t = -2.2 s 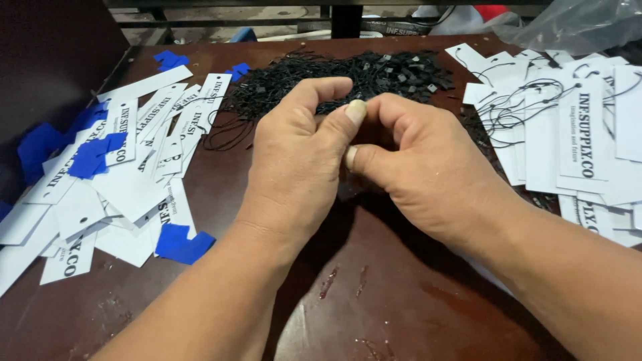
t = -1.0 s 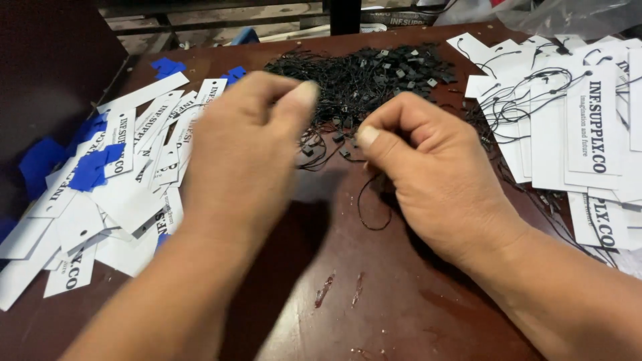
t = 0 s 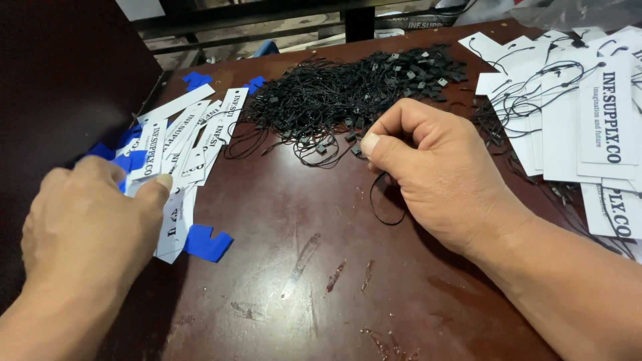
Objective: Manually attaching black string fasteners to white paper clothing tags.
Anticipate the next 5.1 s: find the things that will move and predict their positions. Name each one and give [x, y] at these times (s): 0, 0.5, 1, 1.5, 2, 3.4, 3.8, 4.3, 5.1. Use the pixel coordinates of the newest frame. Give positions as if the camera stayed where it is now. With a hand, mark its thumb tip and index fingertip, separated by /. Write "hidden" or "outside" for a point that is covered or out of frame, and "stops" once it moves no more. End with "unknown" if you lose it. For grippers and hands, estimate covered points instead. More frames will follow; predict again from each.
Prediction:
white printed paper tag: [149, 147] [149, 147] [156, 154] [218, 117] [355, 205] [395, 155] [410, 152] [468, 124] outside
black string fastener: [384, 191] [386, 189] [386, 192] [381, 199] [377, 207] [368, 106] [387, 108] [459, 70] [604, 83]
left hand: [162, 172]/[120, 175] [173, 142]/[114, 153] [176, 149]/[135, 157] [188, 111]/[222, 98] [351, 159]/[357, 137] [299, 124]/[305, 126] [238, 119]/[226, 129] [317, 169]/[321, 179] [317, 175]/[324, 185]
right hand: [366, 143]/[370, 159] [364, 143]/[368, 160] [365, 142]/[369, 159] [365, 140]/[366, 154] [362, 140]/[363, 155] [400, 120]/[387, 115] [416, 111]/[419, 96] [473, 89]/[476, 71] [458, 109]/[441, 108]

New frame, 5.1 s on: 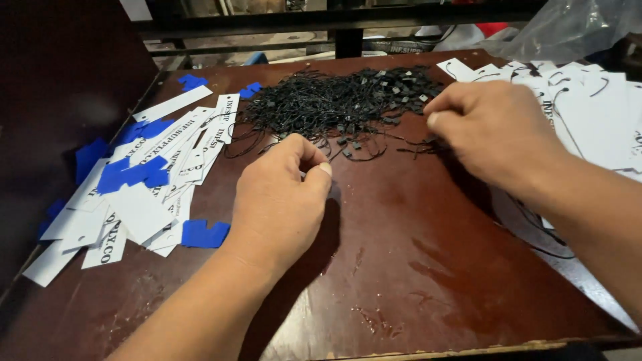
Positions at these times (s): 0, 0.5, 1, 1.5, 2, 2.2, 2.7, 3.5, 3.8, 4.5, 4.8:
black string fastener: hidden [432, 148] [426, 147] [389, 148] [420, 91] [406, 101] [339, 156] [354, 166] [360, 163] stops
left hand: [320, 169]/[325, 178] [322, 168]/[328, 177] [398, 135]/[407, 142] [404, 98]/[405, 89] [352, 110]/[363, 112] [323, 129]/[333, 130] [331, 139]/[328, 147] [350, 135]/[352, 133] [176, 155]/[122, 163] [149, 215]/[114, 177] [140, 204]/[108, 173]
right hand: [443, 118]/[428, 118] [437, 120]/[444, 132] [439, 121]/[439, 126] [410, 124]/[402, 128] [486, 59]/[476, 78] [486, 73]/[484, 85] [427, 119]/[417, 111] [362, 169]/[358, 181] [361, 165]/[367, 178] stops

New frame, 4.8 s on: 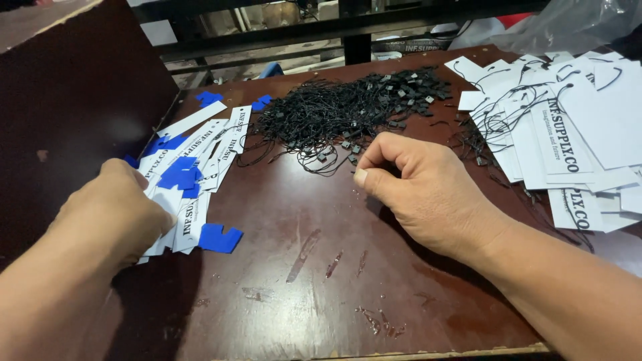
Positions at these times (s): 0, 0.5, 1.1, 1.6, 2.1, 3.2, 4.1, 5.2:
white printed paper tag: hidden hidden [153, 204] [288, 167] [354, 192] [393, 175] [613, 57] [598, 101]
black string fastener: [356, 173] [357, 173] [356, 174] [361, 166] [375, 165] [340, 114] hidden [567, 78]
left hand: [159, 218]/[132, 190] [193, 194]/[126, 212] [172, 190]/[156, 207] [277, 138]/[286, 142] [371, 167]/[385, 144] [265, 99]/[294, 96] [313, 157]/[315, 168] [346, 144]/[334, 147]
right hand: [360, 175]/[365, 189] [361, 174]/[365, 188] [360, 174]/[364, 188] [364, 165]/[368, 179] [380, 148]/[382, 160] [400, 133]/[401, 150] [633, 59]/outside [401, 139]/[394, 146]

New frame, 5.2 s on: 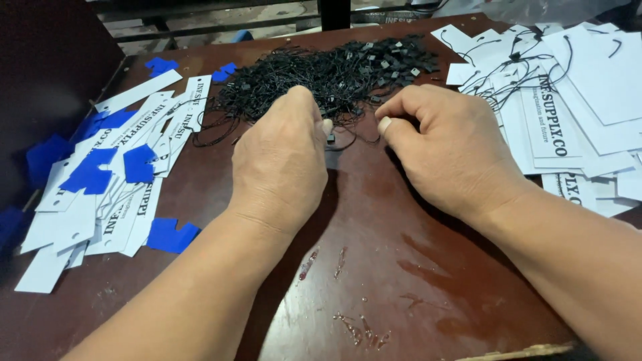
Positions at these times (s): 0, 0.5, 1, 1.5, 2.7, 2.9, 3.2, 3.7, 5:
black string fastener: [335, 140] [330, 137] [331, 145] [374, 135] [400, 79] [376, 84] [302, 110] [362, 147] [365, 146]
left hand: [323, 124]/[309, 128] [323, 143]/[315, 148] [322, 131]/[307, 139] [375, 131]/[350, 127] [295, 70]/[295, 80] [256, 84]/[259, 89] [271, 91]/[289, 90] [367, 121]/[362, 102] [361, 120]/[354, 141]
right hand: [387, 119]/[378, 127] [391, 117]/[378, 127] [387, 123]/[379, 127] [373, 125]/[342, 112] [469, 101]/[466, 73] [470, 102]/[465, 74] [431, 94]/[419, 57] [367, 147]/[367, 147] [371, 142]/[371, 137]

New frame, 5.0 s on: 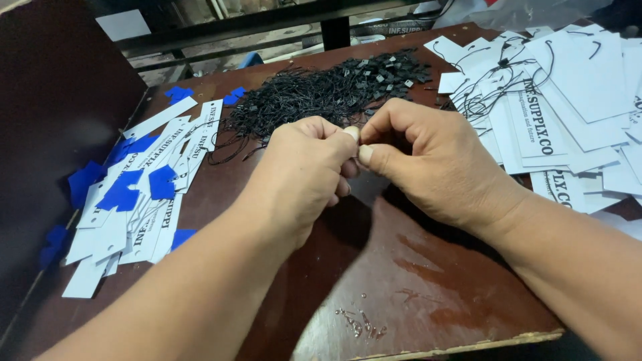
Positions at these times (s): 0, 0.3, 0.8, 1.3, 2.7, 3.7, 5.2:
white printed paper tag: [110, 233] [110, 233] [110, 233] hidden [359, 142] [385, 177] [492, 60]
black string fastener: [359, 155] [360, 157] [360, 158] [379, 166] [390, 160] [399, 168] [465, 24]
left hand: [355, 133]/[349, 152] [355, 136]/[347, 157] [353, 138]/[349, 159] [143, 225]/[106, 223] [333, 130]/[371, 125] [360, 116]/[355, 128] [315, 182]/[307, 196]
right hand: [365, 152]/[365, 148] [368, 155]/[364, 156] [370, 150]/[364, 155] [375, 138]/[380, 157] [387, 124]/[386, 136] [372, 141]/[374, 143] [487, 31]/[484, 18]

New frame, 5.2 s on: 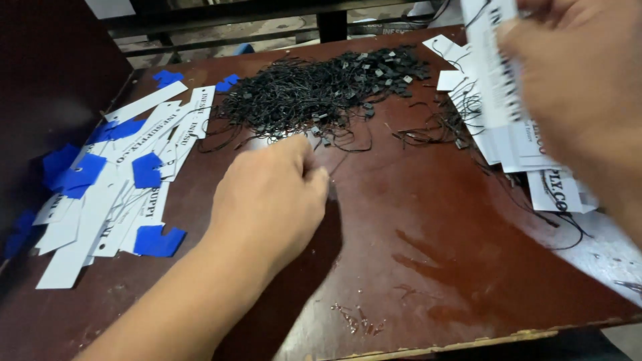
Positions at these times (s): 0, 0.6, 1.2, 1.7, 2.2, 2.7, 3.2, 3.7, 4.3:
white printed paper tag: [499, 55] [568, 92] stops
black string fastener: [473, 17] [519, 59] stops
black string fastener: hidden [337, 136] [340, 126] [374, 115] [365, 74] [353, 94] [345, 139] [349, 143] [357, 182]
left hand: [313, 173]/[303, 188] [325, 135]/[311, 142] [327, 124]/[325, 145] [351, 130]/[341, 138] [291, 84]/[290, 89] [291, 101]/[299, 104] [335, 120]/[343, 107] [331, 156]/[339, 154] [350, 129]/[338, 78]
right hand: [493, 27]/[491, 13] [405, 94]/[387, 85] [347, 154]/[317, 117] [408, 95]/[399, 86] [449, 84]/[458, 51] [428, 102]/[415, 86] [358, 153]/[341, 82] [369, 128]/[362, 133] [343, 154]/[339, 156]

